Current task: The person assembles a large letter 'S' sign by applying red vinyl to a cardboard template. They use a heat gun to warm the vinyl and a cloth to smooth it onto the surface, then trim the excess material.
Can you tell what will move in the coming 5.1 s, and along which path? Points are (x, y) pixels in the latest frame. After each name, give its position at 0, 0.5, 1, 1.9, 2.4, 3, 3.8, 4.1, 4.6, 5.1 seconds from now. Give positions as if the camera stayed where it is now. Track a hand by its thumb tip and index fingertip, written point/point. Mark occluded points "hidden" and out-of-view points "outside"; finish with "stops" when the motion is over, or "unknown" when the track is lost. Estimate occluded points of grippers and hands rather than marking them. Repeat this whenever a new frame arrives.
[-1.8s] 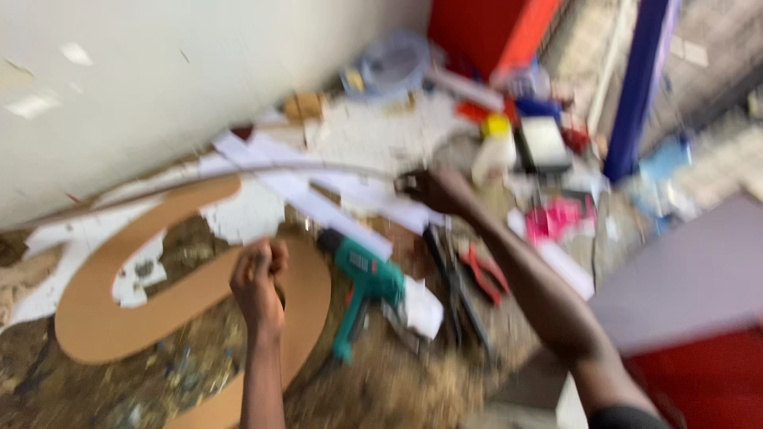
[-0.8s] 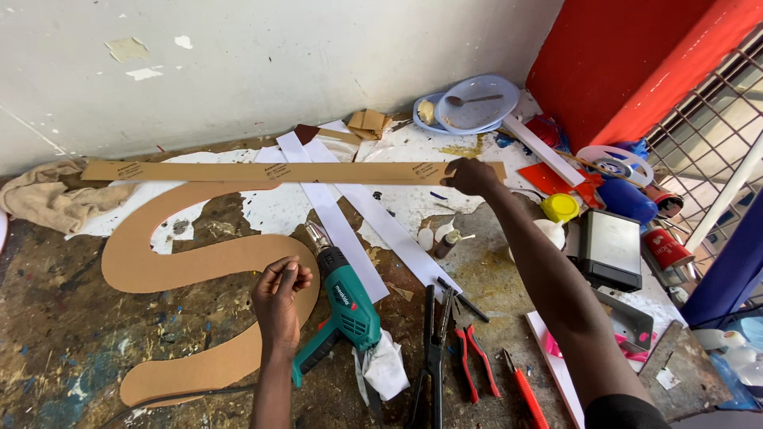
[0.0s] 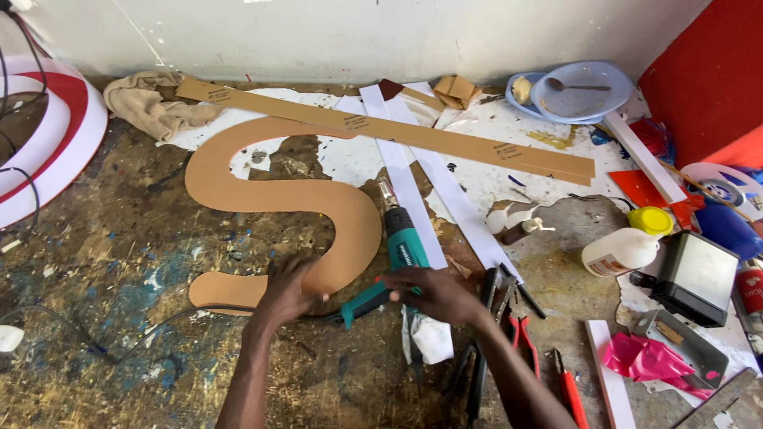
large letter S cutout: (284, 195) (294, 189) (283, 194) (259, 147) (264, 141) (276, 133) (271, 136) (270, 128) (280, 148) (301, 121)
teal heat gun: (407, 256) (388, 252) (323, 281) stops
left hand: (328, 300)/(320, 261) (312, 315)/(311, 265) (213, 255)/(219, 234) (166, 147)/(168, 132) (85, 120)/(90, 101) (91, 111)/(89, 89) (86, 117)/(84, 95) (86, 118)/(86, 96) (53, 139)/(73, 125) (182, 193)/(187, 179)
right hand: (394, 297)/(383, 281) (346, 278)/(363, 244) (330, 260)/(348, 237) (320, 227)/(330, 203) (352, 207)/(362, 188) (341, 215)/(348, 204) (303, 213)/(376, 213) (308, 209)/(364, 207) (379, 196)/(395, 171) (245, 230)/(295, 209)

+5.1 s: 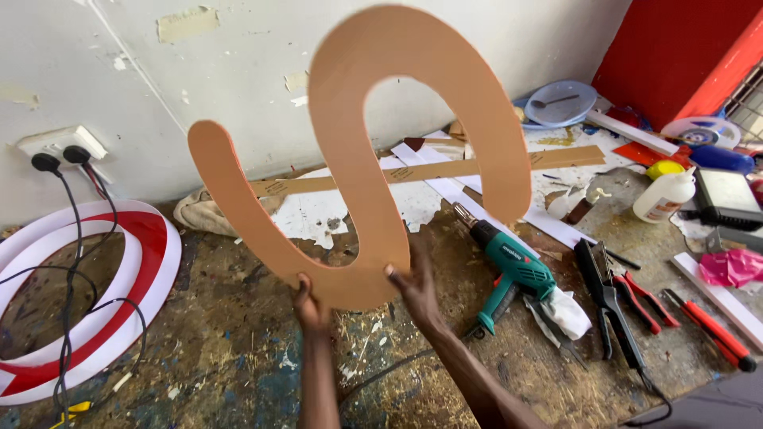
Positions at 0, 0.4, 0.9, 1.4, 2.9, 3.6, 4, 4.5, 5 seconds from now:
large letter S cutout: (361, 185) (346, 163) (342, 203) (329, 200) (354, 179) (345, 199) (349, 194) (332, 201) (346, 195)
left hand: (301, 265)/(296, 255) (284, 255)/(266, 246) (281, 260)/(266, 261) (319, 221)/(312, 216) (350, 219)/(328, 195) (307, 208)/(305, 203) (294, 203)/(292, 201) (243, 215)/(244, 211) (258, 208)/(260, 212)
right hand: (386, 269)/(414, 242) (430, 232)/(431, 220) (438, 235)/(436, 215) (411, 260)/(411, 237) (439, 219)/(441, 214) (440, 210)/(443, 195) (445, 220)/(447, 221) (445, 225)/(444, 218) (453, 222)/(453, 217)

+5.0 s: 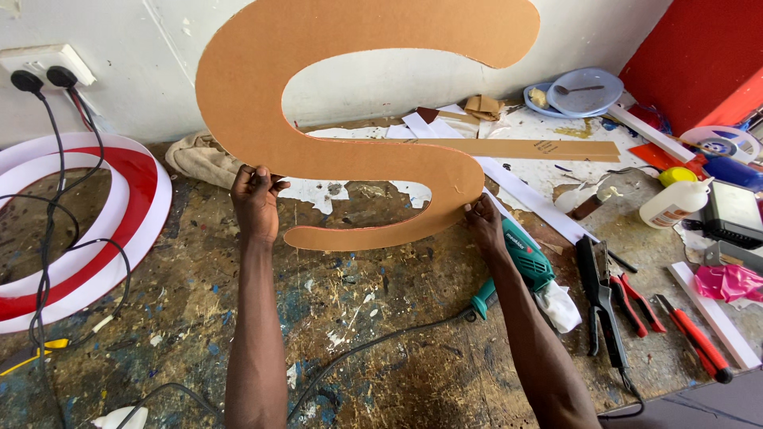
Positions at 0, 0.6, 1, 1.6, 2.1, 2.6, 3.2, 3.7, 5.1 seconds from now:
large letter S cutout: (358, 160) (364, 151) (367, 145) (352, 175) (344, 197) (348, 198) (370, 177) (351, 137) (329, 164)
left hand: (264, 161)/(266, 166) (275, 185)/(287, 181) (305, 219)/(308, 209) (295, 244)/(302, 237) (239, 267)/(269, 232) (250, 212)/(241, 187) (344, 214)/(328, 183) (372, 166)/(365, 180) (310, 177)/(307, 168)
right hand: (462, 202)/(464, 197) (464, 206)/(465, 200) (463, 207)/(468, 205) (463, 211)/(458, 200) (459, 224)/(450, 224) (452, 225)/(447, 223) (474, 127)/(481, 125) (419, 207)/(441, 171) (442, 184)/(441, 173)

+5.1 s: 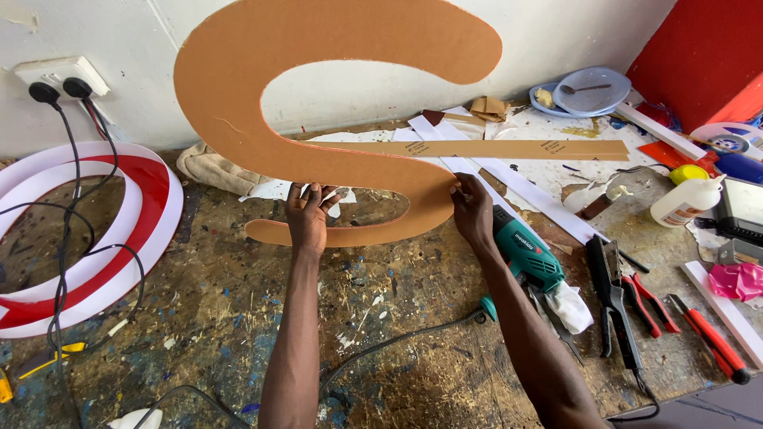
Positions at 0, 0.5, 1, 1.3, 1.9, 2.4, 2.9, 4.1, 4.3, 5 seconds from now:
large letter S cutout: (336, 166) (344, 165) (344, 167) (357, 162) (357, 154) (355, 146) (369, 171) (370, 169) (367, 166) (359, 191)
left hand: (318, 179)/(314, 170) (330, 179)/(329, 173) (325, 177)/(325, 172) (331, 180)/(329, 174) (337, 154)/(329, 144) (374, 133)/(390, 117) (325, 185)/(320, 174) (286, 170)/(288, 171) (346, 182)/(350, 185) (246, 214)/(297, 188)
right hand: (449, 184)/(448, 173) (454, 188)/(453, 177) (463, 170)/(461, 158) (472, 173)/(472, 163) (452, 214)/(443, 204) (471, 164)/(499, 125) (457, 191)/(464, 185) (476, 203)/(479, 202) (470, 213)/(474, 212) (432, 256)/(416, 235)

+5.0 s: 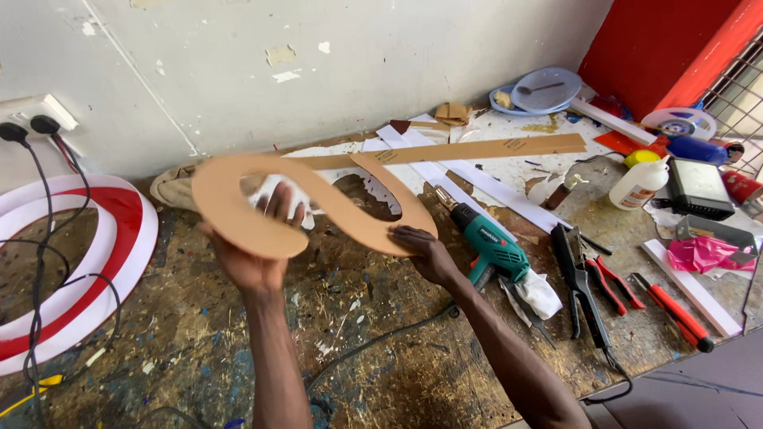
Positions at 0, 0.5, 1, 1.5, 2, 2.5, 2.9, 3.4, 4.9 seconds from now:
large letter S cutout: (324, 199) (333, 248) (330, 249) (327, 245) (327, 246) (330, 246) (326, 246) (334, 244) (321, 254)
brown backing paper piece: hidden hidden hidden hidden hidden (325, 355) (311, 339) (330, 336) (199, 358)
left hand: (211, 230)/(261, 200) (260, 343)/(276, 324) (256, 342)/(274, 327) (270, 335)/(282, 327) (283, 332)/(280, 332) (302, 339)/(290, 332) (293, 342)/(270, 333) (327, 345)/(321, 354) (114, 342)/(117, 346)
right hand: (405, 257)/(386, 238) (393, 310)/(384, 289) (333, 369)/(332, 366) (332, 367)/(332, 375) (334, 360)/(331, 367) (316, 342)/(319, 345) (299, 326)/(303, 330) (330, 322)/(331, 311) (398, 337)/(383, 324)

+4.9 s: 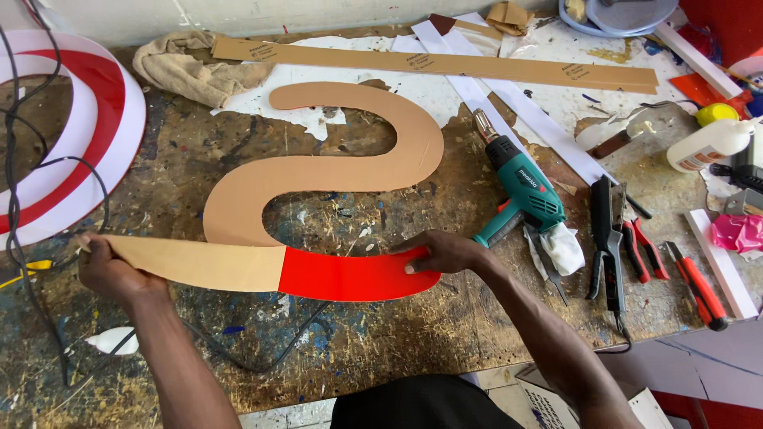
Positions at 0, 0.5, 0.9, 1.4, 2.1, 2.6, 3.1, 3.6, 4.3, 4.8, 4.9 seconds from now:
large letter S cutout: (334, 174) (336, 170) (331, 160) (326, 167) (320, 157) (313, 165) (317, 166) (320, 170) (280, 186) (306, 214) (303, 208)
brown backing paper piece: (197, 263) (227, 263) (238, 260) (305, 303) (300, 255) (291, 253) (318, 244) (328, 223) (304, 241) (243, 213) (128, 180)
left hand: (102, 240)/(106, 244) (301, 264)/(278, 269) (326, 252)/(315, 258) (357, 253)/(358, 272) (292, 228)/(294, 238) (259, 226)/(244, 192) (276, 204)/(288, 193) (337, 274)/(321, 282) (321, 252)/(321, 237) (225, 226)/(221, 207) (144, 202)/(113, 177)
right hand: (407, 273)/(391, 256) (428, 256)/(413, 241) (421, 235)/(412, 213) (404, 198)/(392, 175) (358, 246)/(349, 234) (358, 256)/(348, 241) (322, 276)/(322, 259) (318, 265)/(322, 248) (342, 236)/(341, 220) (366, 244)/(357, 227) (367, 242)/(353, 222)

